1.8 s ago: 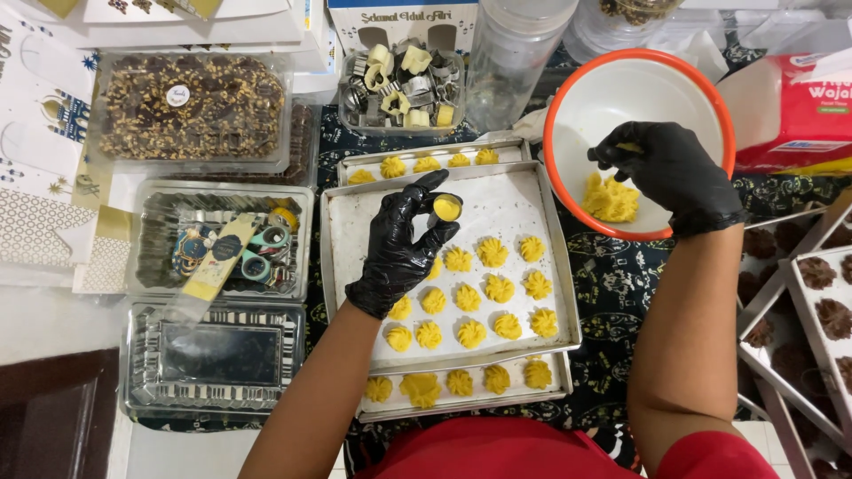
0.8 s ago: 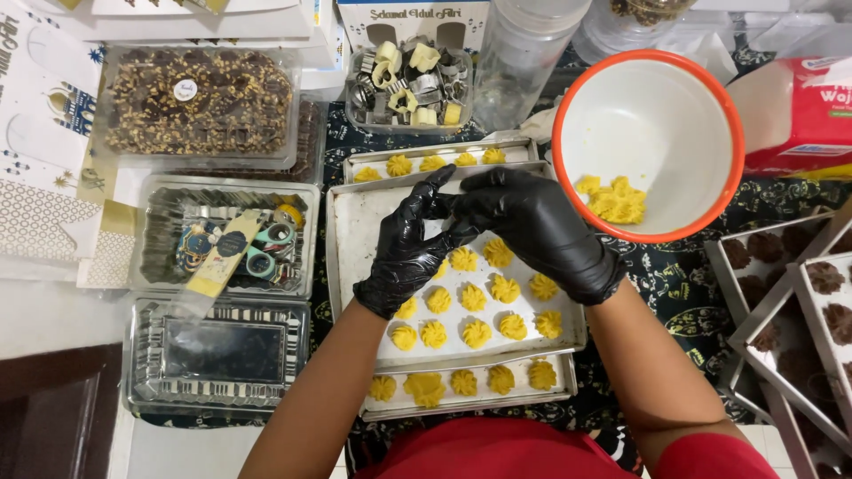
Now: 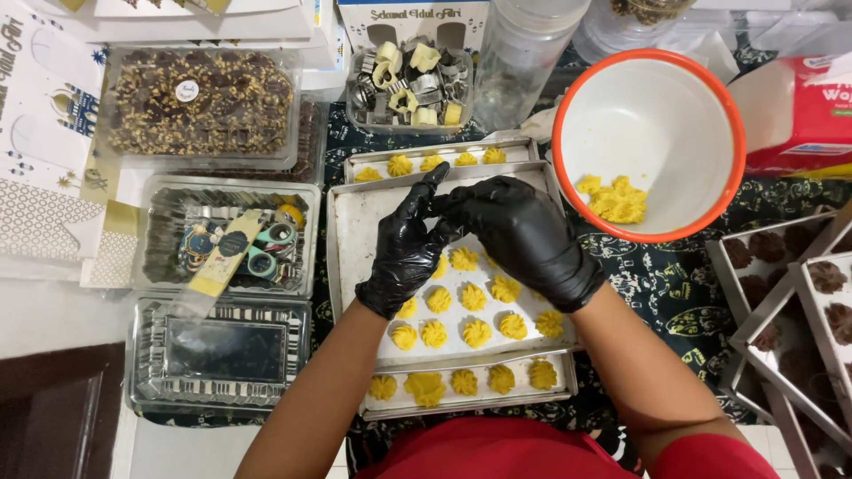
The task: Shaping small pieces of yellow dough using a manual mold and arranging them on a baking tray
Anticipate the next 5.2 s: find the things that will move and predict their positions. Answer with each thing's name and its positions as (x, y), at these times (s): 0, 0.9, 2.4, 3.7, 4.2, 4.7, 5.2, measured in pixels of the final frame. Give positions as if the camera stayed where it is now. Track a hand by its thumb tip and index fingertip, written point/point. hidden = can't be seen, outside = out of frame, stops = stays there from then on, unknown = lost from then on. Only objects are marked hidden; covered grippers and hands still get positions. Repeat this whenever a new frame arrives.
small metal cookie mold: (452, 211) (451, 209) (430, 194) (447, 201) (448, 209) (443, 201) (446, 208)
piece of yellow dough: (458, 204) (451, 206) (430, 192) (447, 199) (448, 209) stops
left hand: (465, 217)/(443, 170) (466, 215)/(428, 159) (453, 197)/(402, 157) (461, 211)/(411, 151) (461, 206)/(413, 148) (455, 214)/(400, 150) (471, 215)/(412, 152)
right hand: (462, 222)/(453, 213) (466, 197)/(441, 176) (450, 255)/(435, 196) (511, 221)/(434, 184) (508, 196)/(468, 170) (514, 206)/(482, 177) (475, 224)/(436, 178)

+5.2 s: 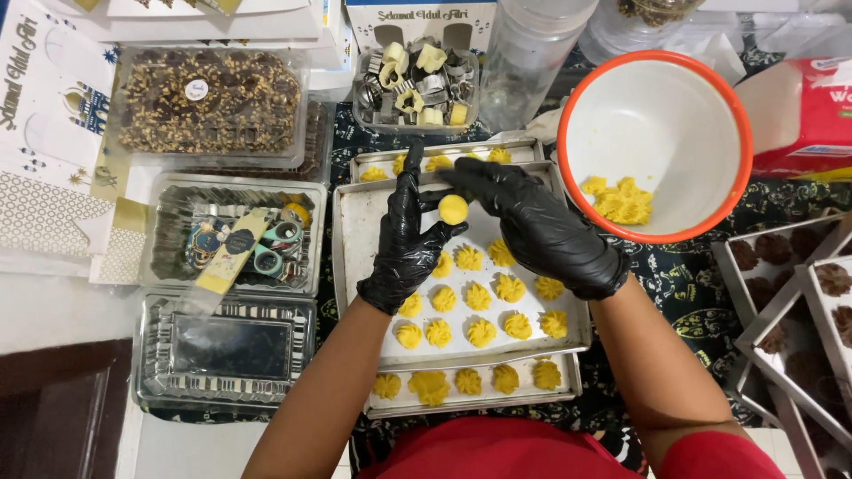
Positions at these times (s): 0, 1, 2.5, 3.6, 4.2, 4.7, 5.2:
small metal cookie mold: (453, 210) (464, 208) (406, 262) (405, 258) (400, 262) stops
piece of yellow dough: (453, 209) (464, 207) (405, 262) (404, 256) hidden hidden hidden
left hand: (477, 218)/(419, 155) (477, 222)/(441, 163) (410, 271)/(404, 237) (415, 272)/(412, 255) (416, 268)/(409, 255) (409, 268)/(403, 250) (414, 270)/(405, 245)
right hand: (481, 226)/(443, 180) (435, 237)/(437, 182) (391, 281)/(395, 257) (399, 274)/(400, 250) (404, 255)/(400, 245) (385, 258)/(392, 241) (383, 254)/(392, 239)

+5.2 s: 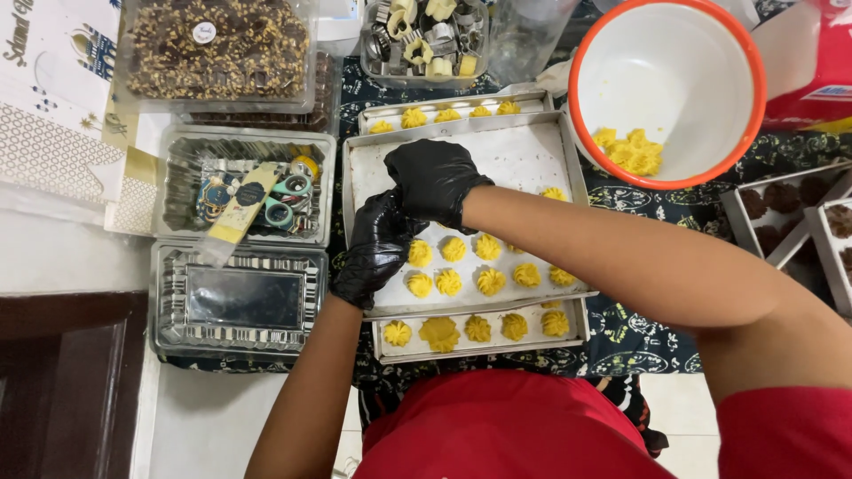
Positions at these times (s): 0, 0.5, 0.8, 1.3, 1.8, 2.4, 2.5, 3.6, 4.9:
small metal cookie mold: (408, 211) (407, 211) (409, 208) (411, 207) (419, 178) (440, 178) (443, 170) (451, 153) (440, 153)
left hand: (424, 217)/(416, 192) (414, 222)/(402, 199) (389, 217)/(386, 193) (408, 229)/(393, 203) (412, 214)/(388, 177) (447, 201)/(437, 168) (451, 194)/(446, 160) (467, 170)/(451, 145) (456, 170)/(452, 151)
right hand: (394, 200)/(403, 186) (407, 207)/(403, 192) (413, 205)/(408, 197) (417, 208)/(408, 201) (419, 182)/(400, 161) (470, 132)/(453, 103) (477, 120)/(454, 97) (493, 161)/(472, 149) (489, 151)/(450, 152)

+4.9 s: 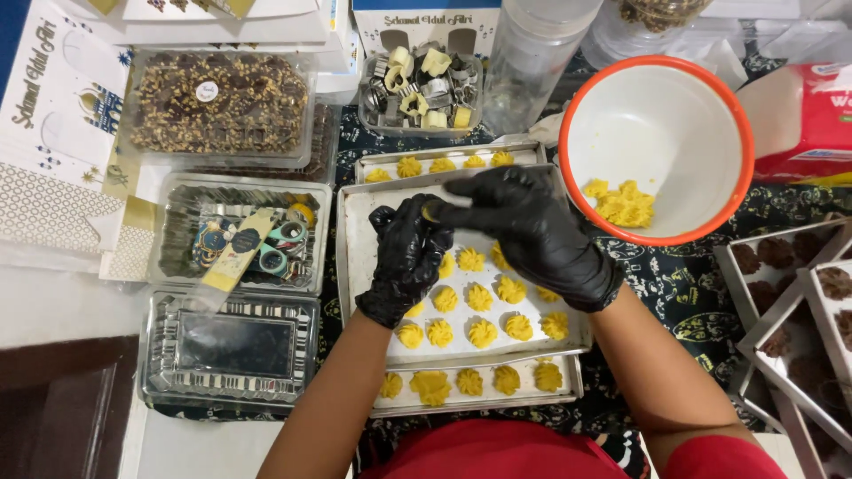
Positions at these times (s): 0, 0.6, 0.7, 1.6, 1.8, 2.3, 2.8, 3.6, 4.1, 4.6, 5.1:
small metal cookie mold: (431, 213) (436, 227) (442, 228) (452, 231) (448, 232) (437, 213) (438, 218) (449, 227) (439, 229) (431, 231) (427, 226)
piece of yellow dough: (596, 189) (596, 189) (596, 189) (596, 189) (596, 189) (596, 189) (596, 189) hidden hidden (431, 232) (425, 227)
left hand: (448, 229)/(443, 210) (454, 239)/(451, 223) (460, 239)/(452, 222) (470, 243)/(460, 221) (464, 238)/(454, 220) (459, 225)/(434, 208) (446, 224)/(433, 208) (469, 230)/(448, 212) (464, 230)/(441, 208) (457, 235)/(426, 210) (447, 236)/(416, 206)
right hand: (478, 219)/(439, 219) (445, 224)/(433, 216) (455, 221)/(437, 217) (474, 217)/(453, 224) (470, 218)/(449, 222) (479, 244)/(459, 211) (474, 233)/(435, 216) (584, 161)/(582, 153) (443, 233)/(457, 226) (482, 229)/(428, 227) (461, 236)/(425, 214)

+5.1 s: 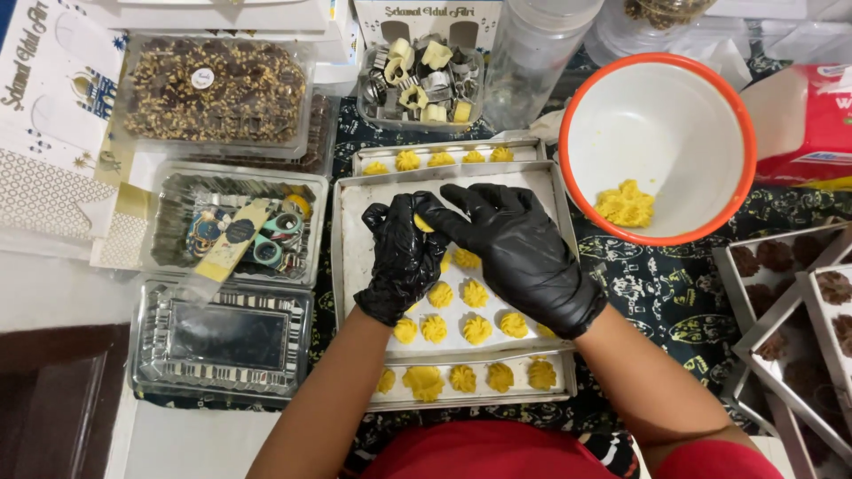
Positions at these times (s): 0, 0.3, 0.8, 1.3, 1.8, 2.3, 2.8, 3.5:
small metal cookie mold: (423, 221) (424, 220) (425, 220) (365, 193) (366, 304) (363, 319) hidden hidden
piece of yellow dough: (422, 222) (423, 222) (425, 222) (363, 194) (361, 313) (359, 327) hidden hidden
left hand: (444, 232)/(413, 200) (447, 223)/(432, 209) (449, 228)/(411, 196) (383, 201)/(377, 178) (363, 308)/(356, 282) (379, 321)/(358, 304) (336, 317)/(347, 308) (365, 322)/(344, 292)
right hand: (458, 232)/(422, 209) (481, 237)/(427, 221) (475, 227)/(443, 188) (505, 188)/(482, 117) (373, 316)/(359, 295) (358, 333)/(360, 301) (353, 341)/(339, 312) (337, 326)/(334, 313)

